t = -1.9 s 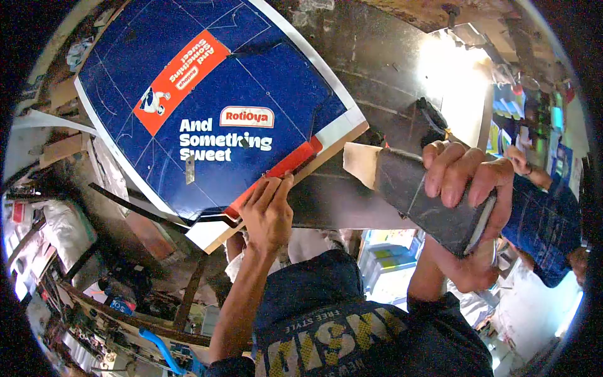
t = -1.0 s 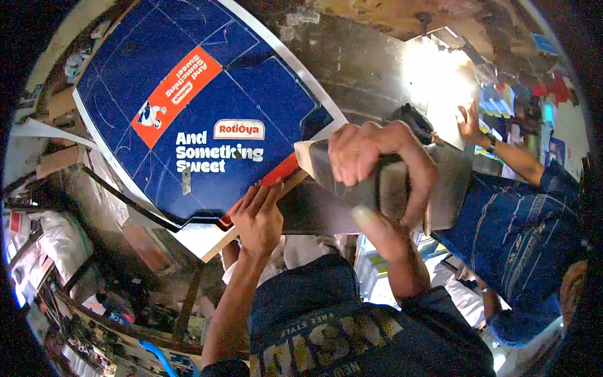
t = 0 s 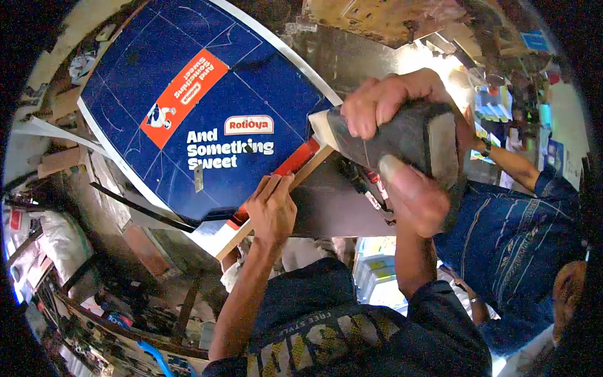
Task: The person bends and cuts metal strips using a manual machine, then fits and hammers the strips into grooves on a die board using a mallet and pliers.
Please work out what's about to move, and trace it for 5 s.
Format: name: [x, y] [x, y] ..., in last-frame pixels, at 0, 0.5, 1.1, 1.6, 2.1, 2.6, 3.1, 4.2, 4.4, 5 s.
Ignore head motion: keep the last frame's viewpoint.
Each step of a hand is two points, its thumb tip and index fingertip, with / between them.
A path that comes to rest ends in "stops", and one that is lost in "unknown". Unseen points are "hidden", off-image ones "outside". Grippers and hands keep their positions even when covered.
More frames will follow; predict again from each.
die board with blue printed sheet: [212, 123] [214, 119] [210, 118] [210, 119] [203, 127] [196, 104] stops
bent steel strip: [204, 221] [204, 221] [222, 221] [225, 220] [218, 221] [210, 221] [208, 223] [230, 234] [234, 232] [246, 248]
tape-wrapped wedge mallet: [391, 149] [383, 171] [343, 208] [333, 232] [307, 259] [305, 250] [333, 245] [343, 198] stops
left hand: [284, 187]/[289, 175] [292, 182]/[297, 167] [216, 224]/[218, 219] [219, 231]/[222, 221] [192, 229]/[198, 218] [185, 225]/[193, 217] [186, 226]/[192, 216] [185, 238]/[193, 233] [183, 241]/[191, 239] [175, 261]/[179, 257]
right hand: [343, 148]/[348, 125] [371, 194]/[375, 142] [308, 240]/[320, 208] [303, 268]/[310, 255] [259, 325]/[273, 282] [301, 320]/[297, 279] [313, 271]/[330, 239] [265, 213]/[257, 196] [279, 212]/[272, 208] [276, 234]/[269, 227]

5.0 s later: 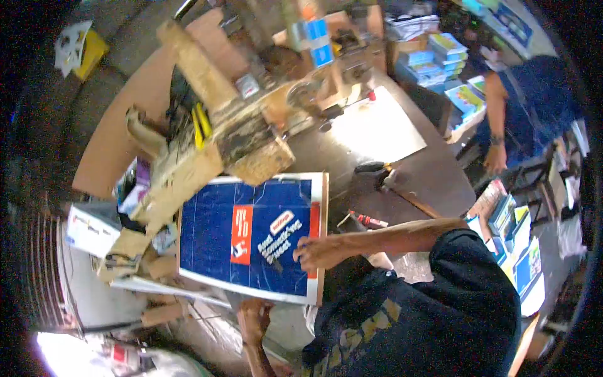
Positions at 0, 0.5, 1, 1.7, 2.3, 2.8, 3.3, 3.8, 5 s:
bent steel strip: [294, 281] [302, 277] [304, 272] [248, 302] [264, 303] [266, 305] [272, 306] [246, 350] outside
red and black pliers: [369, 221] [369, 221] [368, 225] [381, 220] [337, 303] [341, 303] [328, 305] [352, 230] hidden
left hand: [267, 307]/[269, 303] [273, 299]/[276, 294] [289, 313]/[292, 311] [264, 327]/[260, 335] [280, 341]/[275, 345] [285, 342]/[281, 348] [289, 349]/[284, 355] outside/[257, 376] outside
right hand: [316, 275]/[311, 273] [301, 175]/[307, 172] [361, 227]/[339, 210] [384, 237]/[376, 231] [349, 321]/[305, 318] [355, 317]/[324, 314] [329, 330]/[327, 313] [357, 250]/[355, 233] outside

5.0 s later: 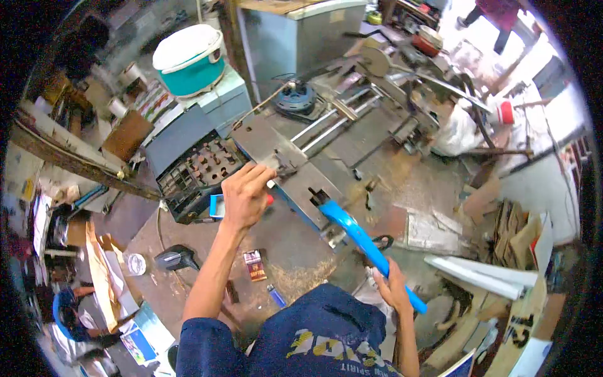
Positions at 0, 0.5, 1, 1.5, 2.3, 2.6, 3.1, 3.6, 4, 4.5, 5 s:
bent steel strip: [316, 168] [278, 115] [284, 109] [283, 107] [289, 109] [291, 106] [294, 109] [329, 89] [334, 116] [468, 213] outside
blue bending machine lever: [369, 251] [357, 239] [356, 241] [358, 248] [356, 247] [357, 250] [355, 251] [362, 254] [365, 249] [383, 258] [383, 258]
left hand: [265, 185]/[271, 176] [250, 162]/[254, 157] [255, 162]/[259, 157] [256, 161]/[259, 156] [257, 160]/[257, 156] [254, 158]/[258, 153] [252, 157]/[258, 150] [262, 133]/[269, 126] [270, 143]/[279, 136] [328, 181]/[347, 175] [438, 329]/[440, 334]
right hand: [374, 275]/[390, 257] [374, 259]/[383, 267] [375, 259]/[388, 267] [373, 271]/[378, 271] [374, 265]/[381, 264] [373, 266]/[384, 270] [373, 273]/[381, 264] [371, 263]/[381, 268] [370, 259]/[377, 270] [485, 252]/[463, 219] outside

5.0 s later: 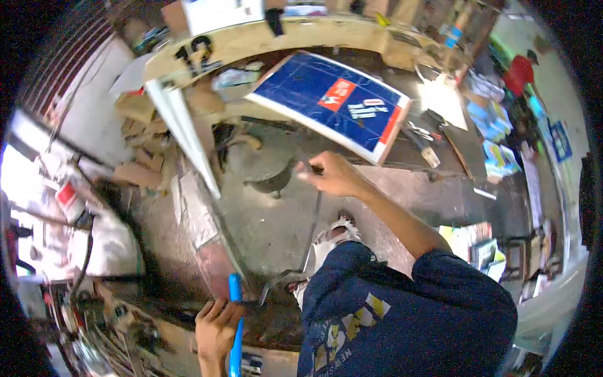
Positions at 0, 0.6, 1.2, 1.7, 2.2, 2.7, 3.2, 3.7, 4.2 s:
die board with blue printed sheet: [334, 99] [334, 99] [352, 98] [353, 99] [348, 102] stops
bent steel strip: [305, 266] [400, 105] [405, 74] stops
tape-wrapped wedge mallet: [420, 147] [420, 147] [412, 136] [432, 93] [414, 73] [412, 73] [404, 79] [413, 82] [415, 95]
left hand: [236, 319]/[238, 310] [352, 131]/[356, 130] [399, 130]/[387, 107] [397, 124]/[389, 112] [391, 130]/[392, 123] [392, 128]/[392, 121] [390, 130]/[392, 122] [388, 130]/[389, 124] [387, 132]/[388, 126]
right hand: [299, 177]/[300, 171] [412, 133]/[414, 111] [418, 140]/[421, 126] [428, 89]/[427, 83] [412, 71]/[406, 63] [409, 71]/[406, 65] [407, 76]/[398, 71] [409, 80]/[405, 72] [413, 93]/[411, 84]

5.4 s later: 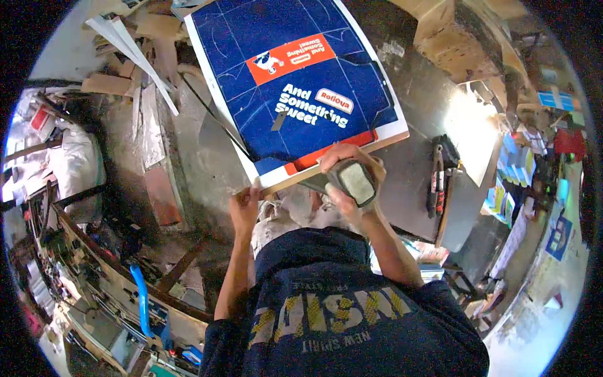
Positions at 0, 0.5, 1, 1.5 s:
bent steel strip: [269, 158] [308, 156] stops
tape-wrapped wedge mallet: [347, 181] [398, 169] [364, 157] [356, 163]
left hand: [254, 185]/[252, 188] [291, 169]/[297, 151] [269, 152]/[284, 147] [272, 153]/[286, 148]
right hand: [325, 186]/[332, 167] [416, 168]/[404, 154] [363, 173]/[380, 153] [367, 182]/[371, 176]

